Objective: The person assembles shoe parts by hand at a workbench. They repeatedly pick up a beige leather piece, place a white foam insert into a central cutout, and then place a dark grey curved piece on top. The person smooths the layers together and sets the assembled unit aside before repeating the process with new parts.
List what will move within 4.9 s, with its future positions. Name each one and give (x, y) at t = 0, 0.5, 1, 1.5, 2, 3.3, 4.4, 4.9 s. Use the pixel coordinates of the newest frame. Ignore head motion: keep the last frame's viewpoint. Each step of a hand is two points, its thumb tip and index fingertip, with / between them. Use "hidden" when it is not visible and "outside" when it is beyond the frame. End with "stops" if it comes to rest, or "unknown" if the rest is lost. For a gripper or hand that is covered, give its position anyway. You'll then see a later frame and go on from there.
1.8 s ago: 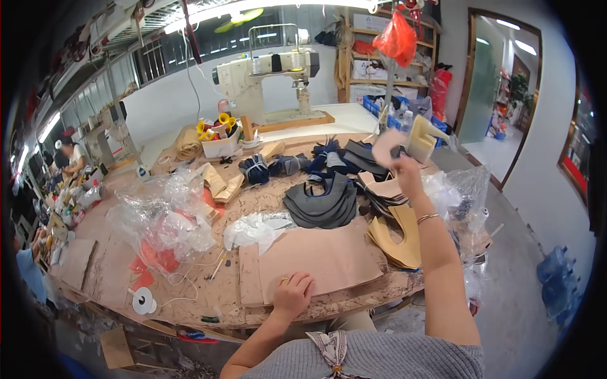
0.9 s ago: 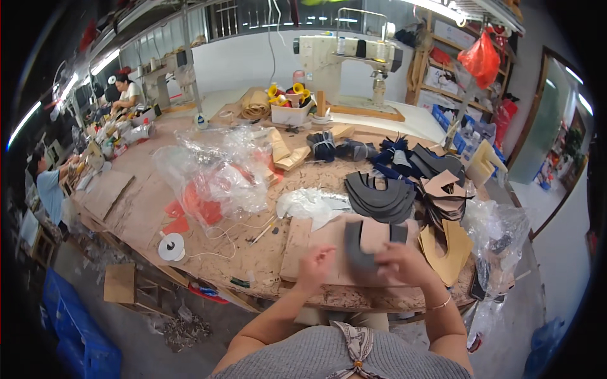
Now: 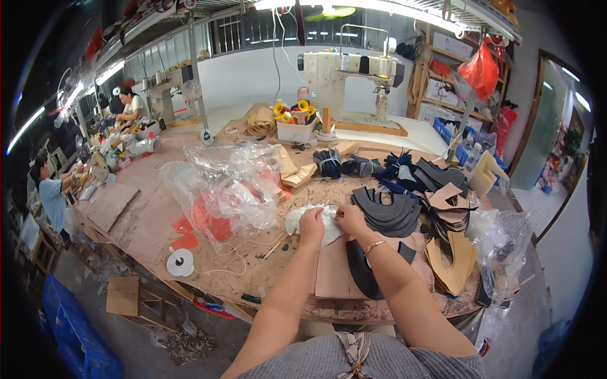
white foam insert: hidden hidden (331, 245) (378, 263) (375, 285) (370, 277) (375, 289) (372, 287)
left hand: (323, 213)/(323, 211) (324, 219)/(324, 214) (324, 217)/(324, 214) (369, 258)/(375, 264) (371, 282)/(368, 266) (365, 284)/(359, 270) (365, 288)/(363, 278) (363, 284)/(361, 275)
right hand: (337, 218)/(339, 215) (337, 231)/(337, 231) (340, 264)/(339, 264) (392, 269)/(391, 266) (387, 291)/(385, 284) (384, 288)/(389, 285) (387, 289)/(398, 273) (385, 286)/(397, 269)

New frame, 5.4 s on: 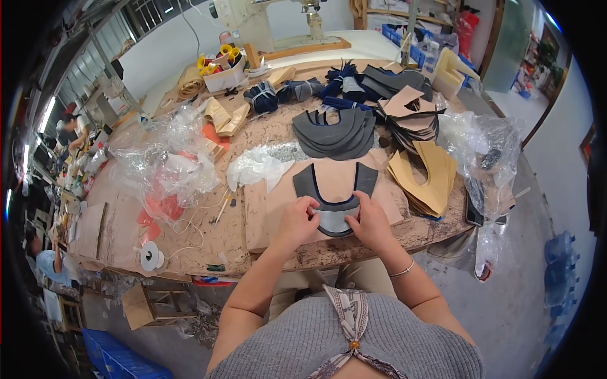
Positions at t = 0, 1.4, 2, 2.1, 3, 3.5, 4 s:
dark grey U-shaped piece: (334, 207) (316, 206) (327, 209) (313, 207) (329, 217) stops
white foam insert: (334, 221) (315, 219) (336, 219) (321, 216) stops
left hand: (313, 215)/(315, 206) (366, 242)/(354, 207) (365, 247)/(357, 212) (358, 244)/(349, 208) (407, 184)/(407, 179) (400, 178)/(402, 173) (396, 172)/(386, 159)
right hand: (348, 219)/(355, 193) (426, 187)/(429, 180) (411, 199)/(415, 177) (405, 201)/(416, 173) (419, 178)/(419, 168) (495, 102)/(493, 98) (435, 184)/(453, 172)

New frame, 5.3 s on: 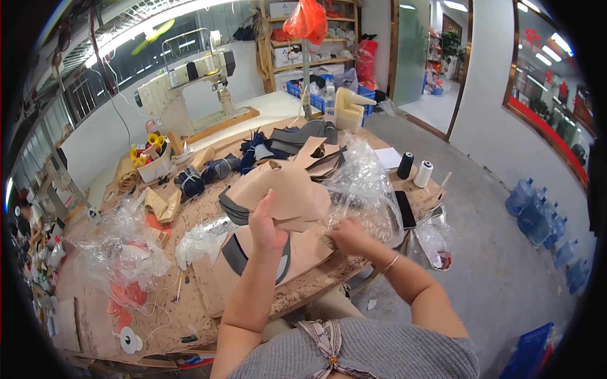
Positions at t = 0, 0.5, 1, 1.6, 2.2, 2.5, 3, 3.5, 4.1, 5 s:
dark grey U-shaped piece: (241, 262) (241, 262) (241, 262) (259, 263) (301, 270) (265, 267) (258, 273) (257, 281) stops
white foam insert: (282, 267) (282, 267) (282, 267) (285, 267) (316, 278) (277, 278) (279, 273) (287, 263) hidden hidden
stack of beige pieces with yellow backing: (285, 196) (346, 158) (342, 203) (332, 212) stops
beige U-shaped leather piece: hidden hidden hidden hidden hidden (346, 209) (305, 234) (288, 276) (253, 258) (263, 265)
clear plastic bag: (363, 189) (366, 216) (369, 186) stops
left hand: (270, 192)/(275, 179) (341, 173)/(344, 164) (337, 224)/(338, 223) (306, 286)/(279, 259) (301, 279)/(283, 260) (279, 285)/(264, 265) (307, 270)/(290, 248) (278, 278)/(270, 262) (239, 257)/(232, 243) (251, 271)/(240, 262)
right hand: (340, 234)/(330, 230) (337, 251)/(331, 241) (342, 233)/(347, 222) (317, 219)/(325, 203) (340, 210)/(343, 208) (330, 214)/(334, 206) (308, 226)/(308, 225) (301, 256)/(293, 261) (267, 252)/(268, 245) (277, 261)/(280, 249)

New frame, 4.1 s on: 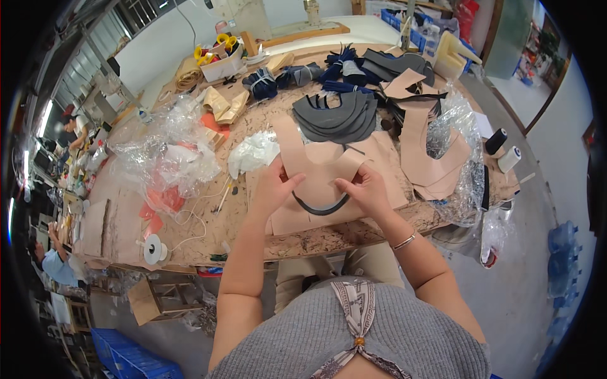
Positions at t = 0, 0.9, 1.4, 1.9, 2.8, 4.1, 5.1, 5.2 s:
beige U-shaped leather piece: (320, 183) (325, 192) (323, 191) (320, 192) (325, 195) stops
left hand: (304, 177)/(300, 159) (311, 196)/(302, 183) (308, 182)/(302, 162) (297, 165)/(289, 145) (347, 217)/(348, 191) (354, 182)/(348, 184) (368, 196)/(360, 170) (377, 206)/(363, 168)
right hand: (338, 181)/(340, 171) (343, 192)/(351, 179) (343, 194)/(354, 183) (340, 194)/(352, 184) (356, 175)/(358, 169) (368, 184)/(367, 178) (393, 174)/(395, 173) (389, 170)/(391, 163)

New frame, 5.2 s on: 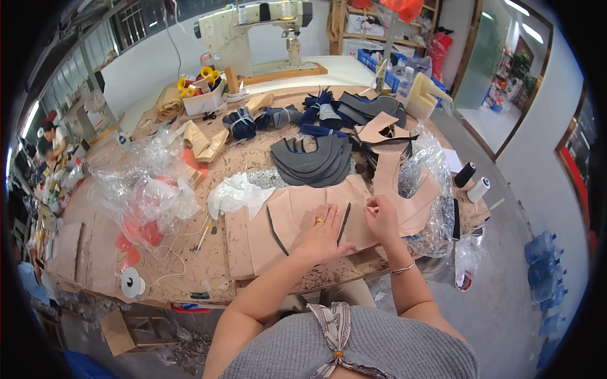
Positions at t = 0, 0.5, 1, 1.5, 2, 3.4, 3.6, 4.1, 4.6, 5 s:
dark grey U-shaped piece: (280, 242) (280, 242) (280, 242) (280, 242) (294, 244) hidden hidden hidden hidden hidden
stack of white foam inserts: (237, 196) (237, 196) (237, 196) (237, 196) (237, 196) (237, 196) (237, 196) (237, 196) (227, 195) (220, 186)
beige U-shaped leather piece: (306, 230) (306, 230) (306, 230) (306, 230) (299, 229) (382, 128) stops
dark grey U-shaped piece: hidden (310, 163) (310, 163) (310, 163) (310, 163) (308, 162) (302, 114) (312, 240) stops
left hand: (351, 245)/(338, 210) (344, 279)/(331, 237) (344, 280)/(329, 242) (351, 281)/(338, 252) (309, 261)/(316, 248) (320, 250)/(320, 244) (319, 251)/(320, 245) (235, 187)/(234, 181) (246, 196)/(238, 185) (234, 186)/(212, 173)
right hand: (363, 211)/(365, 204) (330, 202)/(332, 182) (326, 195)/(342, 166) (278, 246)/(282, 216) (306, 218)/(307, 199) (306, 160)/(306, 156) (329, 122)/(329, 117) (281, 210)/(284, 205) (250, 188)/(251, 181) (248, 183)/(244, 176)

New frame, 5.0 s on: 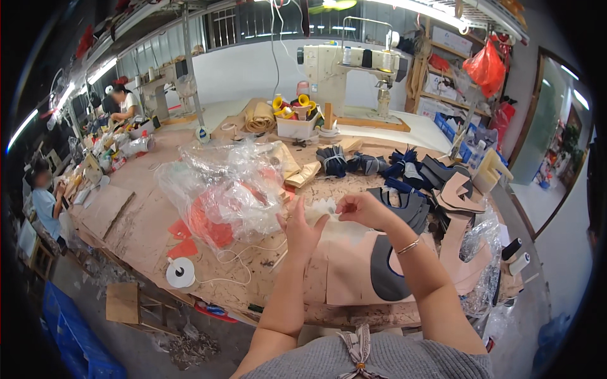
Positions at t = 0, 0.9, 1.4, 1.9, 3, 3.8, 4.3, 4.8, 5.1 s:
stack of white foam inserts: (316, 213) (349, 247) (358, 249) (324, 228) (329, 232) stops
white foam insert: hidden (378, 228) (382, 228) (461, 226) (382, 285) (375, 288) (373, 289) (380, 287) (383, 290)
left hand: (324, 217)/(305, 199) (346, 250)/(342, 243) (354, 250)/(350, 246) (314, 215)/(299, 202) (372, 283)/(368, 275) (365, 292)/(366, 279) (364, 293)/(368, 276) (379, 315)/(379, 290) (380, 312)/(381, 293)
right hand: (340, 218)/(338, 211) (362, 247)/(366, 242) (370, 242)/(371, 239) (474, 230)/(473, 231) (392, 284)/(395, 270) (381, 284)/(386, 269) (382, 284)/(390, 271) (432, 262)/(439, 256) (442, 263)/(450, 256)

